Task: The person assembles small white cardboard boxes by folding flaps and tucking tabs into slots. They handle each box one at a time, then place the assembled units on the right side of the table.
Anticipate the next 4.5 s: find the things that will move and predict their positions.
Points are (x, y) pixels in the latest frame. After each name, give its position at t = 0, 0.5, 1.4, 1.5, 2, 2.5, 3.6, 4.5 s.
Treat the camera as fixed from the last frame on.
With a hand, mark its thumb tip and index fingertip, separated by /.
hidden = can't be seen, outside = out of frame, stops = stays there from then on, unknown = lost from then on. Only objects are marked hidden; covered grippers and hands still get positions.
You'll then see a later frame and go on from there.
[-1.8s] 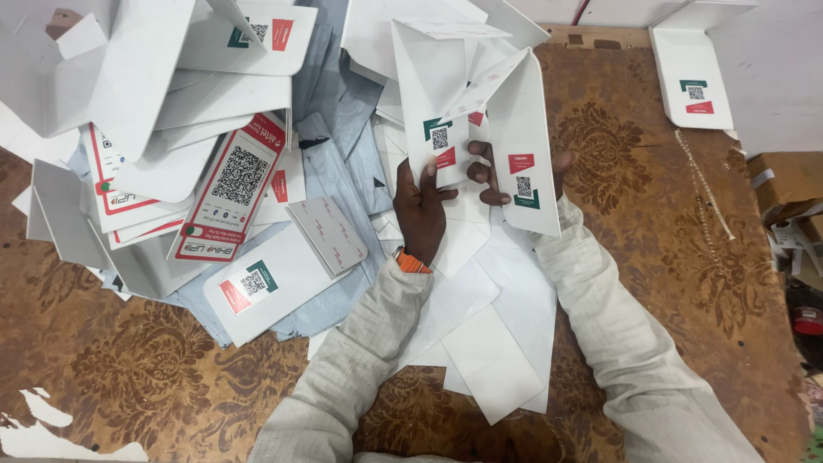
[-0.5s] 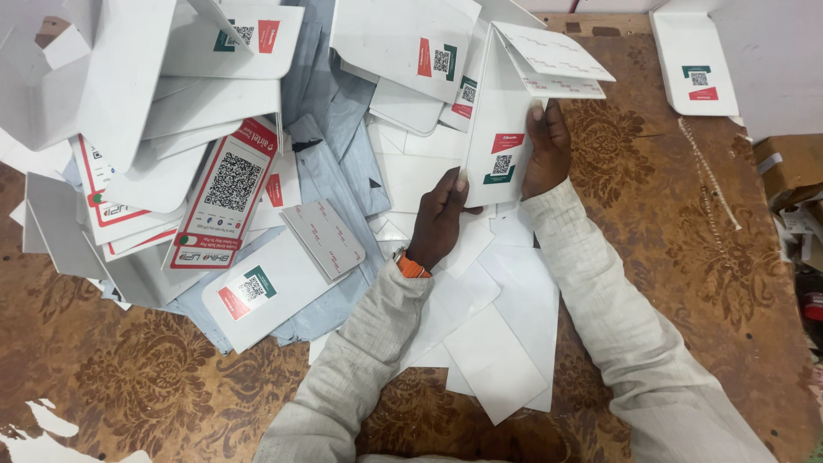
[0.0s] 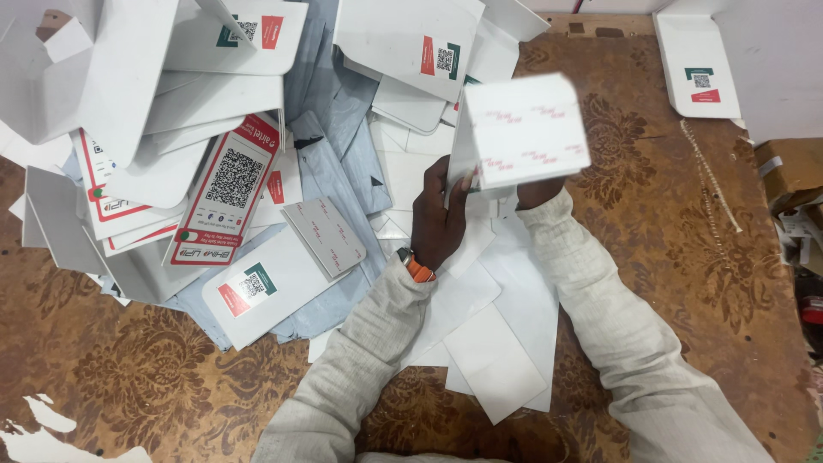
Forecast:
nested white folded QR stands: (514, 139) (471, 133) (425, 124) (425, 125) (421, 117) (421, 124) (477, 160) (512, 195)
white folded QR stand: (409, 42) (409, 42) (366, 12) (363, 15) outside outside hidden hidden
left hand: (463, 179)/(453, 159) (446, 174)/(440, 171) (421, 170)/(420, 168) (421, 169)/(420, 170) (417, 165)/(419, 170) (416, 168)/(417, 167) (454, 192)/(459, 193) (451, 196)/(449, 174)
right hand: (517, 140)/(534, 112) (525, 130)/(516, 111) (434, 44)/outside (430, 52)/outside (397, 10)/outside outside (537, 194)/(505, 171) (516, 186)/(503, 164)

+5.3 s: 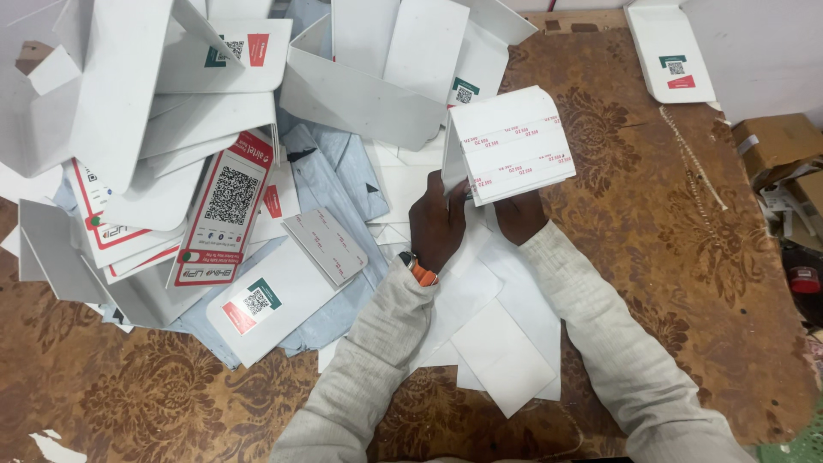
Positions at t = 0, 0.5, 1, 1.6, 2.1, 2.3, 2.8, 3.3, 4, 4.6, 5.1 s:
nested white folded QR stands: (508, 148) (510, 150) (564, 186) (571, 189) (559, 184) (515, 146) (445, 128) (486, 114) (672, 76) (691, 50) (682, 40)
left hand: (464, 187)/(452, 183) (469, 187)/(457, 185) (491, 214)/(489, 197) (500, 219)/(497, 201) (491, 217)/(496, 190) (479, 203)/(479, 190) (465, 189)/(466, 179) (477, 197)/(473, 171) (472, 187)/(476, 167) (471, 183)/(477, 165) (472, 179)/(477, 163)
right hand: (494, 188)/(485, 178) (491, 190)/(479, 181) (510, 198)/(580, 136) (533, 192)/(595, 121) (506, 202)/(502, 204) (493, 204)/(513, 173) (459, 236)/(482, 176) (477, 208)/(516, 154) (626, 147)/(676, 122) (655, 116)/(706, 94) (654, 105)/(698, 88)

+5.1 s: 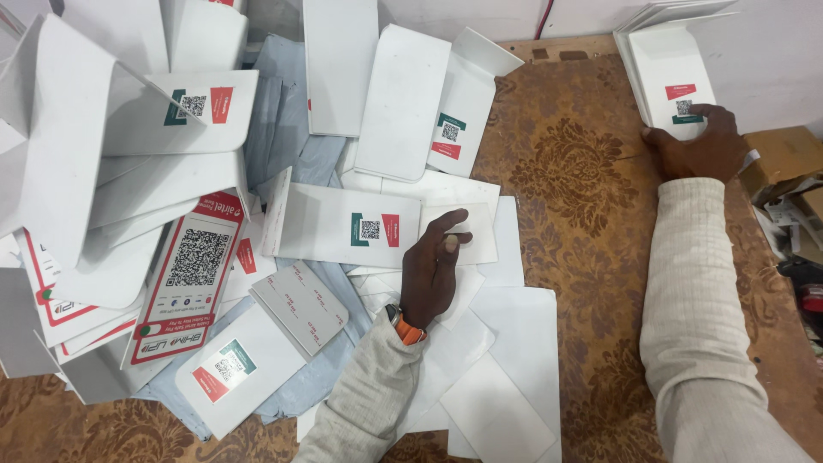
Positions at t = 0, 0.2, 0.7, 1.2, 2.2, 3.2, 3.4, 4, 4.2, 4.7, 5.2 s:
nested white folded QR stands: (671, 75) (669, 76) (663, 74) (662, 73) (657, 74) (656, 94) stops
white folded QR stand: (343, 224) (343, 224) (343, 224) (343, 224) (343, 224) (335, 230) (345, 220) (385, 174) (387, 178) (348, 191) (358, 195)
left hand: (455, 238)/(461, 216) (453, 238)/(461, 217) (453, 237)/(461, 216) (451, 238)/(460, 217) (453, 237)/(459, 217) (440, 258)/(400, 228) (438, 258)/(398, 228) (414, 231)/(355, 217) (416, 227)/(352, 209) (350, 232)/(326, 218) (356, 226)/(340, 216)
right hand: (647, 137)/(693, 119) (646, 136)/(692, 119) (643, 132)/(689, 117) (643, 130)/(688, 116) (642, 124)/(687, 100) (407, 257)/(398, 205) (415, 257)/(408, 207) (422, 228)/(447, 196) (426, 231)/(450, 196) (448, 205)/(457, 187) (459, 166)/(469, 151)

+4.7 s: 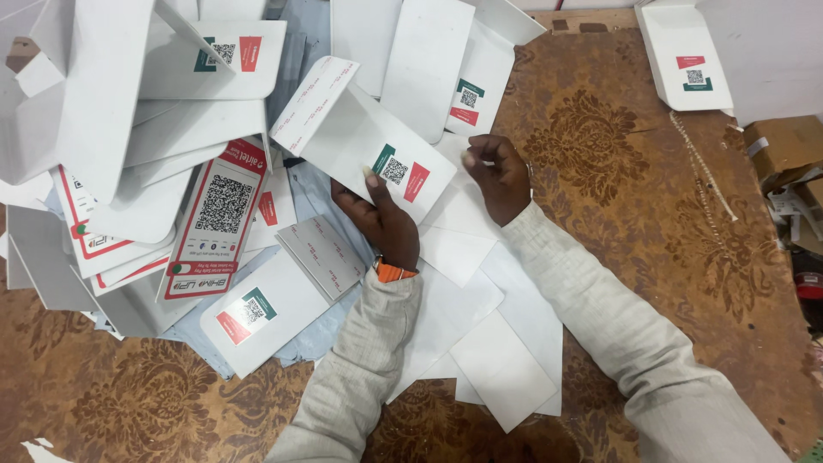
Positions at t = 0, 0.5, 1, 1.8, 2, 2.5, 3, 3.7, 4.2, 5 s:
white folded QR stand: (366, 144) (374, 150) (372, 149) (364, 148) (365, 147) (369, 149) (367, 142) (391, 134) (427, 136) (460, 127)
white folded QR stand: (427, 67) (427, 67) (420, 61) (510, 37) (512, 62) (466, 88) (463, 99) (420, 137) (438, 131) hidden
left hand: (370, 178)/(347, 165) (376, 175)/(359, 167) (372, 175)/(354, 169) (370, 178)/(354, 169) (373, 179)/(355, 168) (379, 179)/(360, 164) (377, 185)/(359, 170) (402, 194)/(388, 173) (406, 200)/(403, 175) (421, 195)/(424, 177)
right hand: (464, 161)/(473, 146) (476, 124)/(486, 110) (431, 91)/(455, 70) (525, 41)/(556, 22) (523, 81)/(549, 65) (455, 159)/(467, 126) (460, 185)/(462, 148) (439, 215)/(428, 158) (430, 227)/(437, 159) (426, 229)/(452, 150)

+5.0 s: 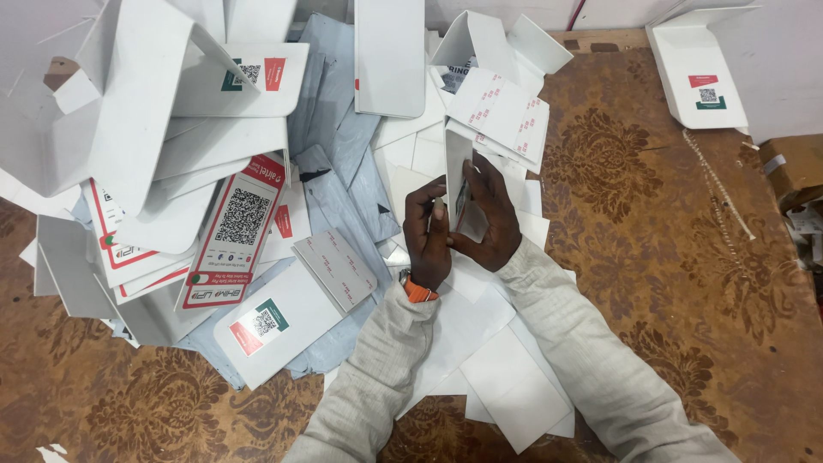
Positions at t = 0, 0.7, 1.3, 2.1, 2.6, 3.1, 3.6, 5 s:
white folded QR stand: (478, 141) (465, 176) (454, 178) (455, 174) (442, 149) (420, 155) (421, 159) (407, 155)
white folded QR stand: (482, 45) (482, 45) (482, 45) (482, 45) (482, 45) (482, 45) (489, 75) (461, 127)
left hand: (438, 207)/(441, 189) (432, 235)/(435, 182) (420, 234)/(427, 188) (421, 228)/(424, 193) (433, 195)/(436, 180) (421, 188)/(422, 174) (423, 187)/(424, 176) (411, 188)/(420, 173)
right hand: (442, 240)/(470, 163) (447, 255)/(455, 194) (446, 262)/(455, 193) (446, 258)/(453, 192) (452, 221)/(460, 174) (486, 179)/(490, 149) (515, 148)/(526, 122) (505, 182)/(500, 142)

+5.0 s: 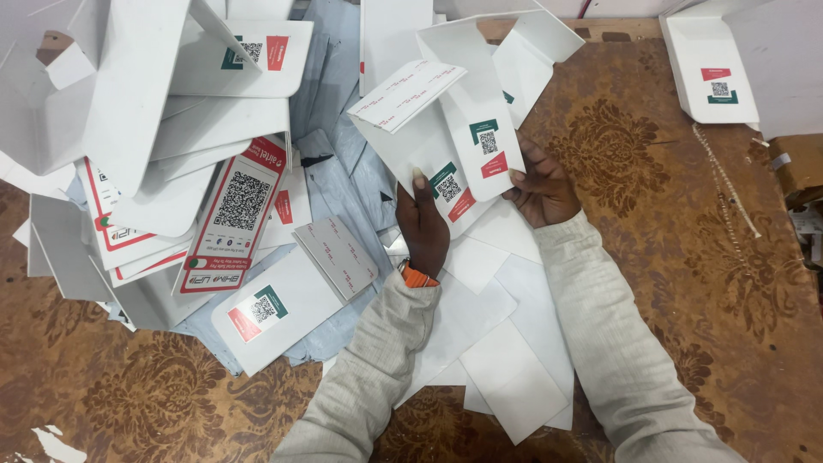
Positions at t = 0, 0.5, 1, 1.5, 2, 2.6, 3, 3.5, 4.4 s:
white folded QR stand: (414, 144) (396, 143) (384, 141) (441, 153) (495, 177) (519, 181) (516, 168) (448, 139) (439, 141)
white folded QR stand: (478, 113) (470, 125) (449, 143) (447, 153) hidden hidden hidden hidden hidden
left hand: (418, 178)/(427, 163) (394, 184)/(404, 169) (424, 175)/(405, 160) (458, 183)/(442, 169) (467, 210)/(453, 185) (480, 205)/(472, 187) (477, 198)/(475, 192) (446, 190)/(444, 171) (445, 178)/(442, 162)
right hand: (513, 174)/(509, 134) (511, 180)/(504, 140) (502, 194)/(491, 151) (487, 195)/(483, 151) (503, 171)/(508, 150) (495, 189)/(506, 161) (484, 197)/(494, 165) (456, 227)/(488, 142) (456, 241)/(482, 146)

